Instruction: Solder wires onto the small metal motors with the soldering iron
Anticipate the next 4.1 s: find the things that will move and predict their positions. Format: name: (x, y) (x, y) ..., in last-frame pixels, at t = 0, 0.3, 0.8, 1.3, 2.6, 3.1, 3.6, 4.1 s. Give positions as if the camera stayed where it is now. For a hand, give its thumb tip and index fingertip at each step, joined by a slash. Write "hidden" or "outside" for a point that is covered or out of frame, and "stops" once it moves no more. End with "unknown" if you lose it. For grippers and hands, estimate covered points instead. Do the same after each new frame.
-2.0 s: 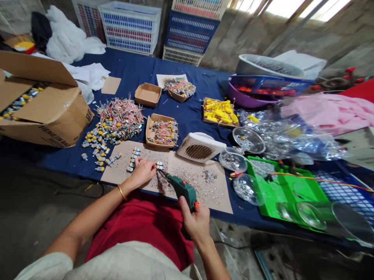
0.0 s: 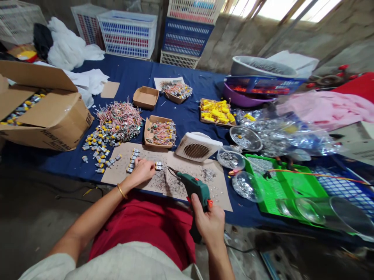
green soldering gun: (197, 189) (211, 193) (219, 199) (223, 201) (231, 203) (239, 211) (231, 222) (216, 219)
clear drinking glass: (301, 209) (301, 209) (301, 209) (301, 209) (301, 209) (301, 209) (301, 209) (306, 217)
left hand: (150, 169)/(153, 170) (147, 177)/(150, 168) (157, 170)/(155, 175) (165, 147)/(161, 152) (170, 136)/(167, 138) (164, 134)/(164, 135) (219, 260)/(214, 246) (210, 254)/(207, 237)
right hand: (193, 195)/(192, 203) (208, 197)/(204, 211) (218, 201)/(212, 214) (220, 203)/(212, 216) (228, 206)/(222, 219) (242, 213)/(225, 217) (250, 231)/(218, 214) (304, 220)/(343, 235)

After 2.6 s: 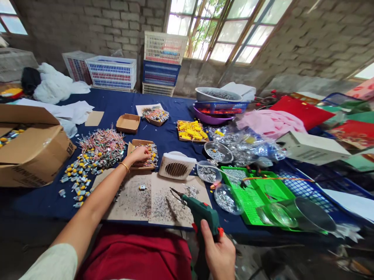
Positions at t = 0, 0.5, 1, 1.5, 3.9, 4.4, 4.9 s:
green soldering gun: (205, 216) (212, 223) (211, 237) (199, 238) hidden hidden (179, 236)
clear drinking glass: (277, 215) (277, 215) (277, 215) (277, 220) hidden hidden outside
left hand: (150, 156)/(147, 159) (144, 155)/(144, 156) outside/(200, 272) outside/(195, 263) unknown
right hand: (201, 219)/(200, 236) (214, 224)/(204, 232) (227, 243)/(199, 232) (271, 222)/(303, 231) unknown

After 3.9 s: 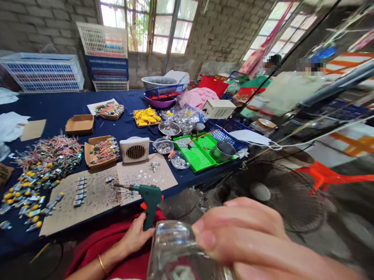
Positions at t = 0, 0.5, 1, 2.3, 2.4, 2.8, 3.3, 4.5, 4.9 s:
green soldering gun: hidden hidden (149, 199) (144, 181) (143, 181) (144, 166) hidden (154, 172) (170, 181)
clear drinking glass: hidden hidden (224, 174) (197, 155) stops
thin red and white wire piece: hidden hidden hidden hidden hidden (42, 164) (88, 166) (135, 188) (136, 176)

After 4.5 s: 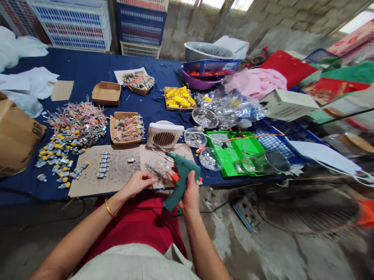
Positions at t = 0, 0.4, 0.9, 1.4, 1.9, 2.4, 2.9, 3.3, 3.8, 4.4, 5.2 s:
green soldering gun: (185, 173) (203, 188) (197, 183) (199, 183) (198, 185) (192, 183) (188, 180) (187, 180) (191, 183) (202, 188) (202, 187)
thin red and white wire piece: (158, 180) (159, 166) (160, 161) stops
left hand: (156, 180)/(154, 183) (156, 168)/(156, 170) (156, 162)/(156, 164) (156, 162)/(157, 164) (155, 165)/(155, 168) stops
right hand: (193, 170)/(183, 166) (200, 189)/(198, 200) (192, 186)/(192, 197) (194, 185)/(194, 197) (193, 187)/(194, 199) (186, 185)/(187, 193) (182, 183)/(183, 189) (182, 182)/(182, 189) (185, 185)/(185, 193) (196, 189)/(195, 201) (197, 191)/(196, 202)

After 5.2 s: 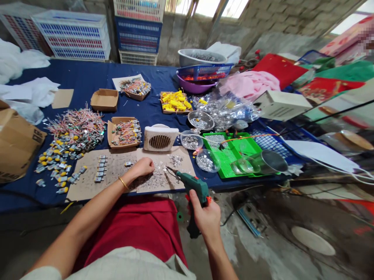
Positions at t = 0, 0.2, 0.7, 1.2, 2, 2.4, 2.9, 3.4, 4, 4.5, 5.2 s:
green soldering gun: (196, 189) (202, 190) (173, 170) (179, 171) (177, 173) (218, 195) (209, 198) (208, 196) (205, 195) (203, 193) (215, 193)
thin red and white wire piece: (156, 166) (147, 169) (152, 173) (159, 177) (161, 180) (166, 179) (172, 178) (171, 177) (171, 176) (171, 176) (168, 172)
left hand: (151, 169)/(151, 172) (150, 170)/(149, 172) (152, 171)/(150, 170) (159, 177)/(157, 179) (161, 182)/(159, 183) (168, 181)/(166, 182) (168, 179)/(168, 182) stops
right hand: (191, 192)/(191, 204) (197, 187)/(190, 192) (180, 167)/(169, 167) (186, 169)/(175, 167) (184, 170)/(172, 168) (216, 192)/(206, 197) (204, 200)/(203, 208) (203, 197)/(202, 204) (200, 196)/(199, 201) (197, 196)/(196, 193) (209, 195)/(209, 207)

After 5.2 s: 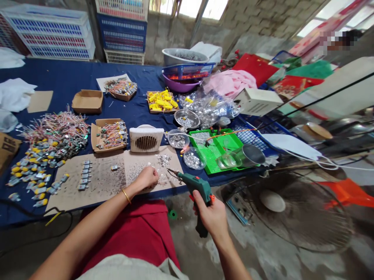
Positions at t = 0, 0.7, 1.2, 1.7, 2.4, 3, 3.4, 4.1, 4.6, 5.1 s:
green soldering gun: (199, 188) (200, 190) (141, 161) (143, 164) (149, 173) (145, 175) (140, 174) (134, 175) (146, 170) (146, 175)
thin red and white wire piece: (157, 170) (157, 171) (122, 177) (115, 177) (116, 182) stops
left hand: (157, 178)/(157, 183) (158, 178)/(157, 182) (123, 175)/(121, 175) (112, 176)/(112, 180) (112, 172)/(114, 172) (113, 172)/(114, 174) (113, 174)/(115, 175) (113, 173)/(115, 175) (113, 174)/(115, 175) (109, 174)/(112, 173)
right hand: (193, 191)/(195, 202) (195, 192)/(196, 203) (148, 156)/(139, 160) (146, 161)/(140, 163) (147, 175)/(147, 188) (140, 179)/(146, 193) (134, 179)/(141, 188) (126, 182)/(133, 186) (139, 178)/(146, 188) (141, 182)/(149, 193)

